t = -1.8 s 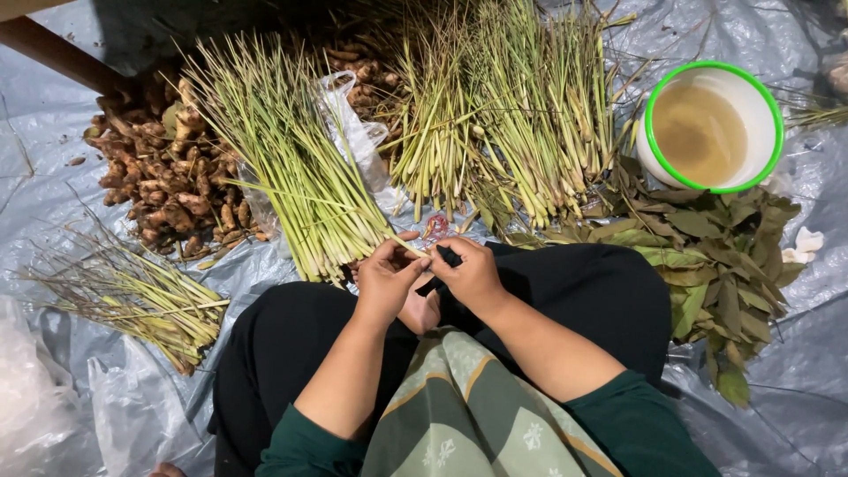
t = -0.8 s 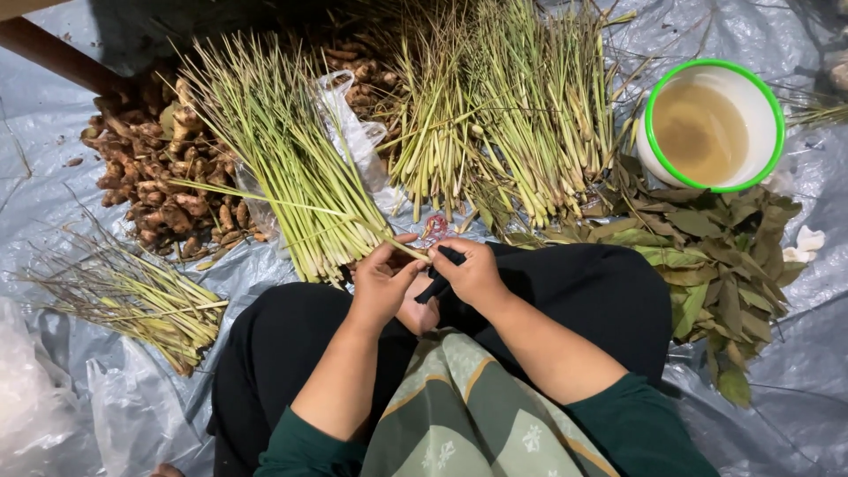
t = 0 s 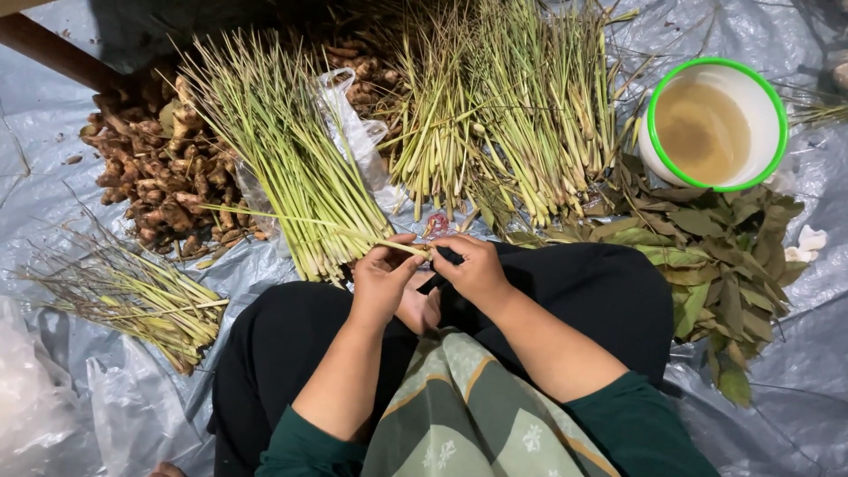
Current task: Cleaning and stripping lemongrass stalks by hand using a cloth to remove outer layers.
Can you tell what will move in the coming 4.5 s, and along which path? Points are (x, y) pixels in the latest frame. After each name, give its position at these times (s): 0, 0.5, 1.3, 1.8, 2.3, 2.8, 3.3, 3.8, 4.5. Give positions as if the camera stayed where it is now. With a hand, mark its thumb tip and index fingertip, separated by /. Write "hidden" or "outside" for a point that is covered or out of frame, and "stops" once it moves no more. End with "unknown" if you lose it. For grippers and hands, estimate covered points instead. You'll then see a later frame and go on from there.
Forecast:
black cloth: (447, 260) (444, 259) (429, 238) (439, 248) (480, 216) (440, 251) (449, 247) (485, 216) (615, 175)
lemongrass stalk: (318, 223) (322, 221) (411, 169) (449, 199) (491, 209) (447, 244) (450, 249) (471, 233) (297, 208)
left hand: (425, 261)/(414, 235) (408, 252)/(399, 225) (407, 238)/(400, 222) (435, 273)/(424, 256) (421, 326)/(423, 306) (436, 287)/(436, 283) (436, 293)/(439, 289) (433, 303)/(437, 304) (311, 229)/(319, 209)
right hand: (432, 253)/(430, 246) (427, 250)/(427, 242) (455, 217)/(420, 214) (446, 224)/(430, 235) (515, 184)/(496, 195) (454, 223)/(445, 236) (461, 217)/(450, 229) (514, 181)/(497, 193) (671, 157)/(651, 154)

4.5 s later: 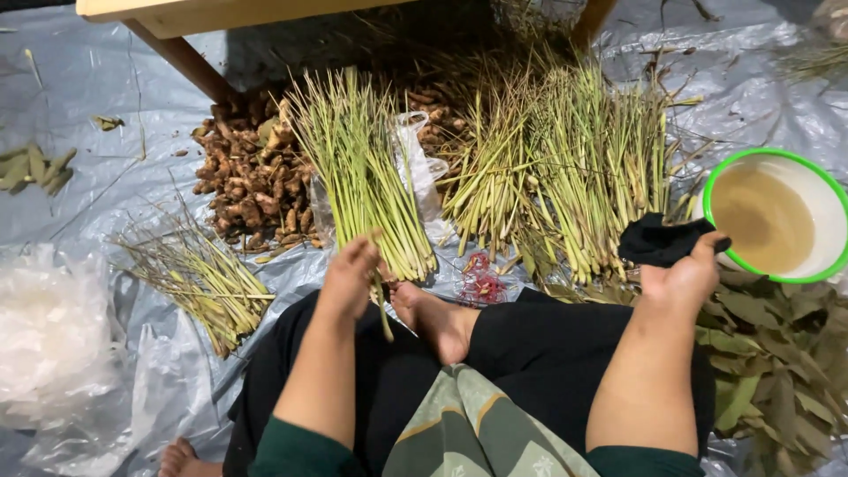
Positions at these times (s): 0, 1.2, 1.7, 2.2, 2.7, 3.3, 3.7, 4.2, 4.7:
black cloth: (661, 240) (629, 261) (606, 244) (607, 246) (619, 229) (531, 265) (496, 287) hidden hidden
lemongrass stalk: hidden hidden hidden (607, 186) (618, 167) (500, 179) (411, 166) (375, 190) (385, 183)
left hand: (373, 245)/(382, 229) (508, 441)/(544, 466) (493, 370)/(544, 418) (473, 336)/(535, 406) (437, 284)/(501, 376) (508, 244)/(505, 233) (448, 258)/(447, 242) (398, 260)/(398, 239) (401, 255)/(404, 235)
right hand: (720, 230)/(700, 225) (628, 244)/(637, 248) (606, 240)/(616, 242) (599, 226)/(616, 226) (618, 196)/(615, 201) (507, 260)/(516, 250) (483, 281)/(477, 267) (452, 339)/(460, 330) (459, 341)/(468, 332)

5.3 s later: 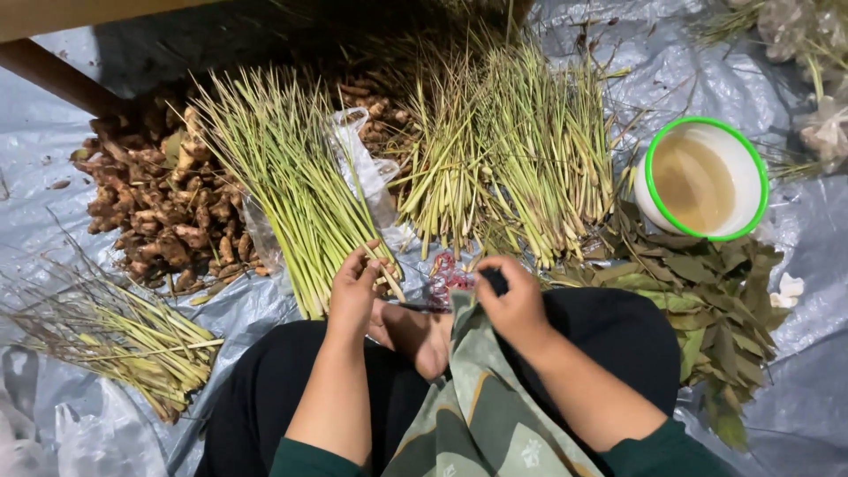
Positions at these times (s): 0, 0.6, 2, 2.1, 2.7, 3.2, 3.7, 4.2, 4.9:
black cloth: (492, 280) hidden (440, 265) (435, 259) (428, 264) (424, 270) (429, 262) (425, 265) (440, 256)
lemongrass stalk: (354, 199) (342, 188) (383, 177) (392, 177) (367, 182) (343, 193) (308, 217) (305, 208) (321, 169)
left hand: (374, 263)/(374, 241) (383, 264)/(377, 244) (412, 266)/(402, 247) (420, 268)/(410, 251) (409, 260)/(404, 257) (393, 250)/(388, 250) (367, 244)/(366, 248) (400, 256)/(385, 243) (384, 247)/(383, 242)
right hand: (478, 279)/(477, 269) (456, 337)/(446, 314) (411, 245)/(412, 243) (412, 247)/(411, 236) (415, 270)/(414, 256) (412, 278)/(410, 265) (408, 253)/(407, 250) (403, 266)/(406, 255) (433, 231)/(431, 222)

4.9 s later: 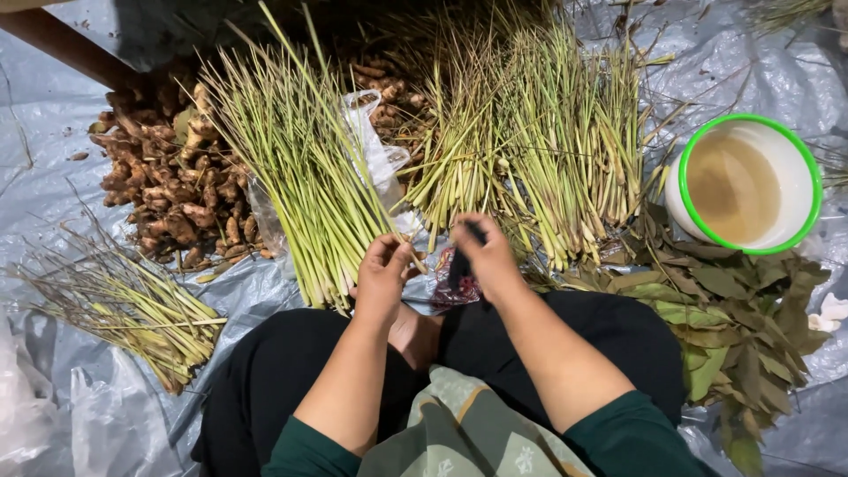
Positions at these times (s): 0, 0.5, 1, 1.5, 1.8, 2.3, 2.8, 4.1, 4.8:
black cloth: (464, 256) (455, 242) (456, 256) (446, 261) (480, 239) (453, 262) (448, 260) (445, 266) (458, 252)
lemongrass stalk: (348, 159) (410, 150) (465, 158) (476, 164) (522, 153) (470, 149) (469, 151) (282, 190) (494, 187)
left hand: (407, 242)/(406, 237) (436, 267)/(421, 234) (454, 280)/(436, 277) (438, 273)/(423, 275) (462, 287)/(445, 285) (451, 281)/(428, 279) (449, 273)/(426, 276) (348, 227)/(356, 218) (452, 281)/(438, 265)
right hand: (458, 229)/(457, 219) (486, 218)/(456, 205) (451, 248)/(450, 252) (442, 268)/(445, 250) (482, 234)/(483, 218) (444, 257)/(445, 252) (437, 255)/(438, 253) (437, 261)/(442, 260) (464, 242)/(465, 240)

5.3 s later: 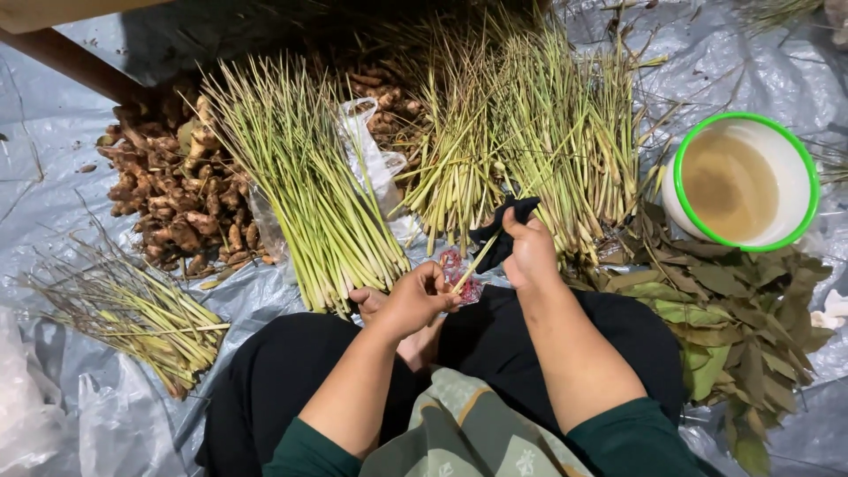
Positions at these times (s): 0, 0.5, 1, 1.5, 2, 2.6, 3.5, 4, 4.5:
black cloth: (501, 231) (563, 211) (624, 193) (461, 232) (444, 245) (506, 224) (587, 197) (610, 200) (616, 200)
lemongrass stalk: (537, 186) (554, 215) (437, 176) (401, 160) (459, 188) (519, 211) (287, 188) hidden hidden
left hand: (458, 300)/(443, 290) (441, 301)/(433, 294) (411, 271)/(399, 260) (416, 262)/(410, 247) (445, 279)/(433, 267) (461, 312)/(446, 300) (333, 259)/(321, 251) (341, 243)/(328, 237) (449, 216)/(420, 180)
right hand: (508, 207)/(507, 213) (580, 183)/(581, 194) (668, 178)/(655, 177) (472, 204)/(466, 218) (440, 255)/(448, 249) (515, 207)/(514, 207) (623, 178)/(601, 181) (642, 175)/(625, 180) (649, 180)/(636, 183)

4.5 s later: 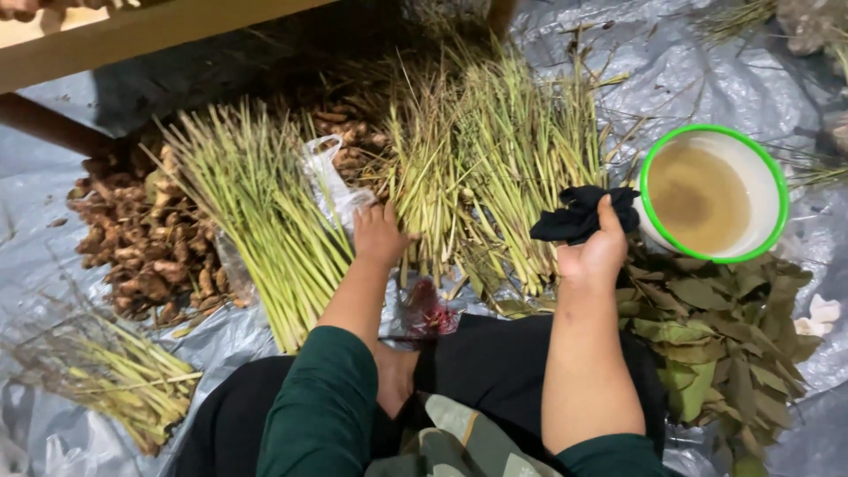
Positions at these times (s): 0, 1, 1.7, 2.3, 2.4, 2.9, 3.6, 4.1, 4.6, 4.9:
black cloth: (580, 215) (440, 242) (447, 233) (453, 223) (454, 222) hidden hidden (519, 287) (476, 284) (467, 256)
bunch of lemongrass stalks: (427, 186) (413, 162) (421, 176) (420, 166) (422, 172) (419, 170) (429, 183) stops
lemongrass stalk: hidden hidden hidden hidden hidden hidden (503, 138) (494, 195) (399, 211) (339, 202)
left hand: (419, 236)/(388, 202) (422, 213)/(389, 204) (428, 225)/(399, 211) (419, 222)/(402, 216) (422, 225)/(403, 217) (425, 225)/(401, 215) (416, 284)/(405, 264) (432, 310)/(435, 294) (427, 320)/(427, 301) (404, 311)/(392, 280)
right hand: (611, 192)/(599, 196) (444, 254)/(448, 229) (482, 230)/(490, 226) (431, 244)/(434, 244) (446, 220)/(453, 226) (452, 233)/(448, 211) (507, 214)/(515, 210) (487, 259)/(494, 251) (485, 233)/(473, 239) (486, 238)/(485, 242)

